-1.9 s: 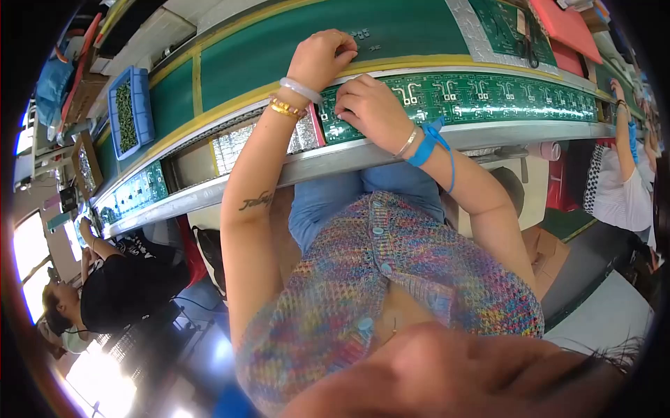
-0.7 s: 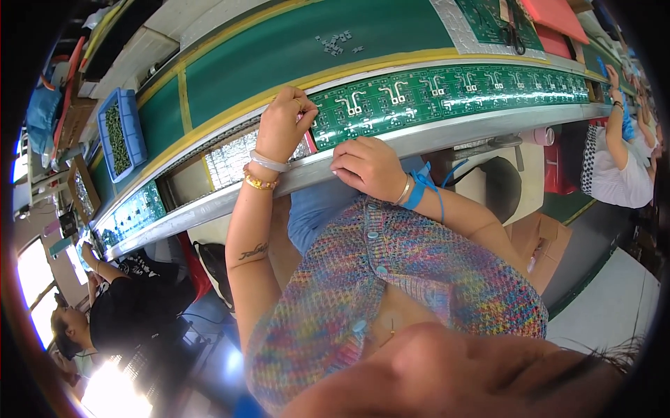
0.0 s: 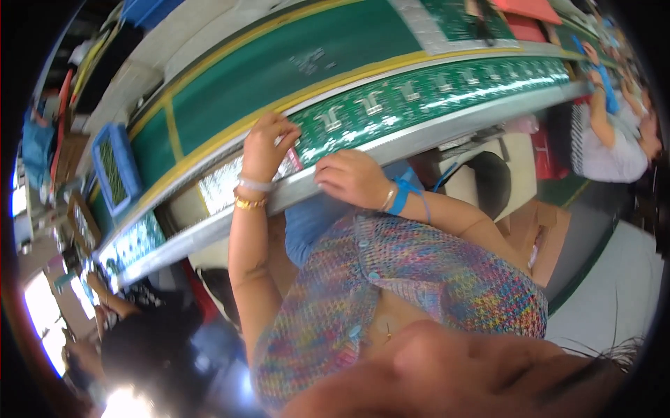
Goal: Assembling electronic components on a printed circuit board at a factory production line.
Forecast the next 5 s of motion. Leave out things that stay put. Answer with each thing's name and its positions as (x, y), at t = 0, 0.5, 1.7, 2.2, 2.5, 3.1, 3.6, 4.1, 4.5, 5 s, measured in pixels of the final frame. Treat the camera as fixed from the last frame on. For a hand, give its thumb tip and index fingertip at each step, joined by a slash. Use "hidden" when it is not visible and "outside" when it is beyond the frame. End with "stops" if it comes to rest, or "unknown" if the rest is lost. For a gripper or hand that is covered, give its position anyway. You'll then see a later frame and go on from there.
green circuit board panel: (361, 113) (379, 111) (368, 73) (346, 90) stops
green circuit board panel: (136, 240) (136, 240) (136, 240) (136, 240) (83, 222) (115, 196) (172, 160) (198, 148) stops
left hand: (297, 135)/(294, 131) (244, 119)/(245, 119) (200, 93)/(195, 70) (125, 162)/(109, 177) (108, 192)/(105, 208) (123, 176)/(115, 192) (161, 160)/(154, 162) (185, 120)/(182, 113) (230, 82)/(227, 78) (237, 99)/(235, 96)
right hand: (325, 186)/(324, 183) (292, 184)/(290, 176) (317, 97)/(309, 86) (326, 101)/(319, 94) (325, 104)/(320, 98) (318, 106)/(313, 99) (305, 113)/(298, 109) (262, 70)/(259, 67) (255, 75)/(254, 71) (265, 84)/(259, 79)

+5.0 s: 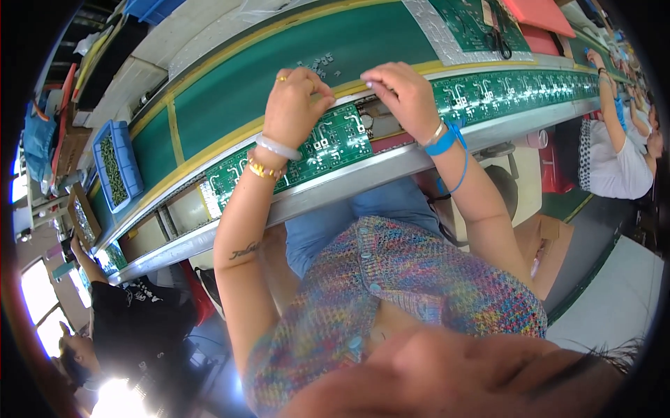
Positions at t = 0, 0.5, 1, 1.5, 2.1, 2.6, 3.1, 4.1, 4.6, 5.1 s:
left hand: (328, 99)/(325, 95) (340, 122)/(339, 118) unknown
right hand: (372, 84)/(367, 77) (377, 71)/(378, 65) (369, 75)/(368, 68) (365, 82)/(365, 74) (352, 138)/(351, 135) (351, 117)/(350, 113) (329, 76)/(333, 71) (333, 141)/(333, 137) (334, 145)/(333, 141) (315, 70)/(319, 67)

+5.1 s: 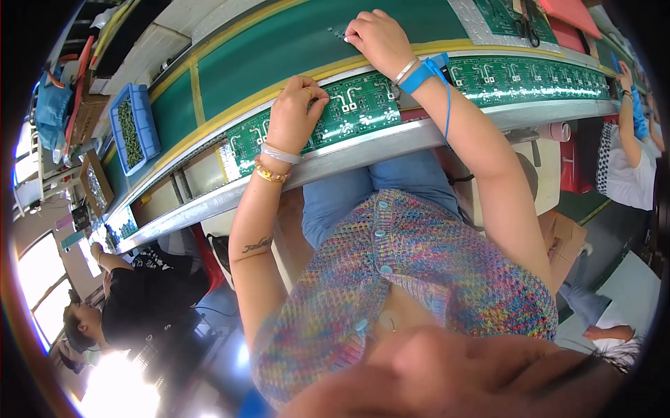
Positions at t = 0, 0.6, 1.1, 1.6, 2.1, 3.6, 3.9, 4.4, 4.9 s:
green circuit board panel: (312, 120) (312, 120) (312, 120) (312, 120) (312, 120) (312, 120) (312, 120) (310, 122) (342, 111)
left hand: (325, 101)/(323, 97) (331, 105)/(329, 99) (336, 33)/(334, 27) (322, 44)/(318, 39) (306, 100)/(303, 93) (333, 30)/(327, 28) (296, 62)/(295, 56) (229, 143)/(229, 135) (260, 133)/(261, 124)
right hand: (350, 39)/(355, 37) (356, 32)/(356, 27) (342, 115)/(344, 108) (346, 117)/(344, 113) (348, 46)/(345, 42) (329, 123)/(327, 118) (328, 123)/(328, 118) (339, 114)/(319, 111) (362, 37)/(359, 34)

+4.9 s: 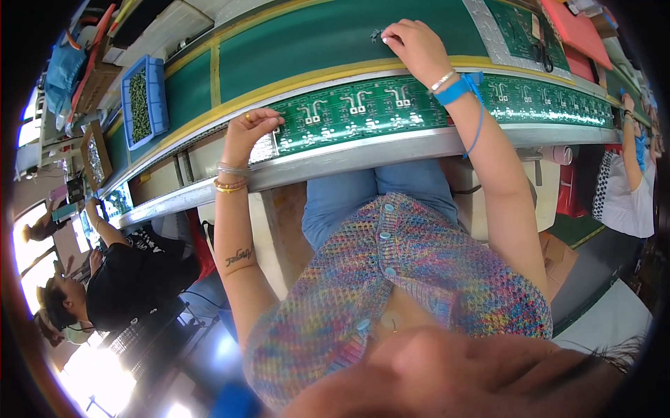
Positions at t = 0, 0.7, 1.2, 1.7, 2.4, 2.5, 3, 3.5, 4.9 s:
green circuit board panel: (361, 111) (373, 109) (373, 109) (373, 109) (384, 107) stops
left hand: (275, 122)/(277, 113) (355, 101)/(352, 97) (359, 83)/(356, 77) (361, 41)/(358, 36) (300, 109)/(302, 102) (316, 104)/(317, 99) (349, 102)/(346, 101) (353, 72)/(350, 69) (302, 109)/(305, 100)
right hand: (390, 41)/(388, 38) (379, 39)/(383, 37) (388, 61)/(391, 57) (366, 115)/(367, 111) (397, 29)/(396, 26) (392, 33)/(394, 30) (392, 33)/(395, 29) (391, 66)/(391, 60) (361, 117)/(363, 113)

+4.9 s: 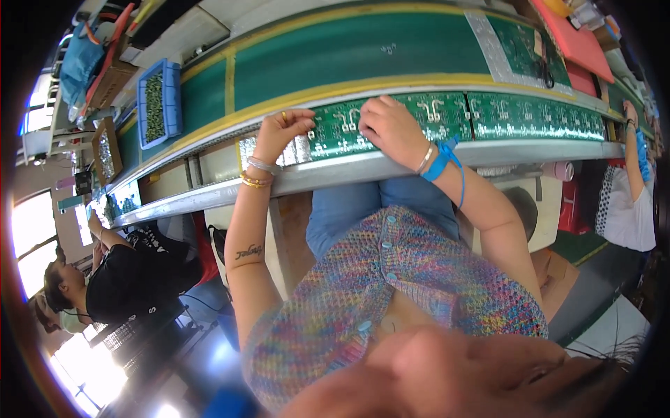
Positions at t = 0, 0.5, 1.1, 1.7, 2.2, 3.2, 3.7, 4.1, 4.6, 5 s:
green circuit board panel: (389, 122) (410, 121) stops
left hand: (310, 123)/(313, 114) (330, 120)/(330, 117) (355, 116)/(353, 113) (362, 79)/(362, 73) (371, 54)/(369, 51) (306, 123)/(306, 118) (341, 117)/(340, 114) (340, 121)/(338, 118) (340, 123)/(340, 118) (332, 105)/(332, 102)
right hand: (365, 132)/(368, 129) (403, 68)/(405, 65) (390, 50)/(390, 50) (384, 103)/(383, 98) (368, 131)/(366, 126) (395, 57)/(393, 54) (389, 57)/(390, 54) (378, 77)/(380, 72) (359, 132)/(360, 125) (355, 136)/(355, 132)

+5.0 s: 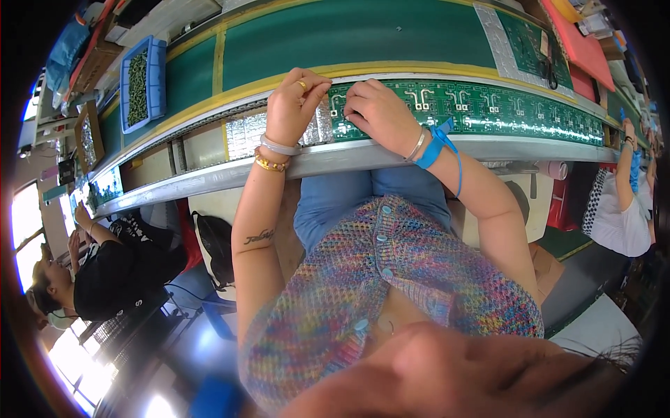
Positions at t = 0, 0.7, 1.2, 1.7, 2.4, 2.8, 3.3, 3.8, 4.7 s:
green circuit board panel: (527, 113) (527, 113) (527, 117) (550, 122) (567, 121) stops
green circuit board panel: (411, 109) (393, 111) (435, 105) (476, 109) (488, 108) stops
handful of small grey components: hidden hidden hidden hidden hidden hidden hidden outside (385, 42)
left hand: (329, 85)/(329, 82) (320, 73)/(317, 66) (309, 67)/(307, 63) (304, 74)/(304, 68) outside outside outside outside (382, 25)/(387, 24)
right hand: (352, 119)/(352, 114) (337, 162)/(319, 142) (369, 154)/(356, 130) (410, 150)/(406, 124) (397, 157)/(398, 149) (398, 161)/(396, 153) (397, 159)/(397, 153) (397, 156)/(396, 148) (402, 151)/(398, 145)

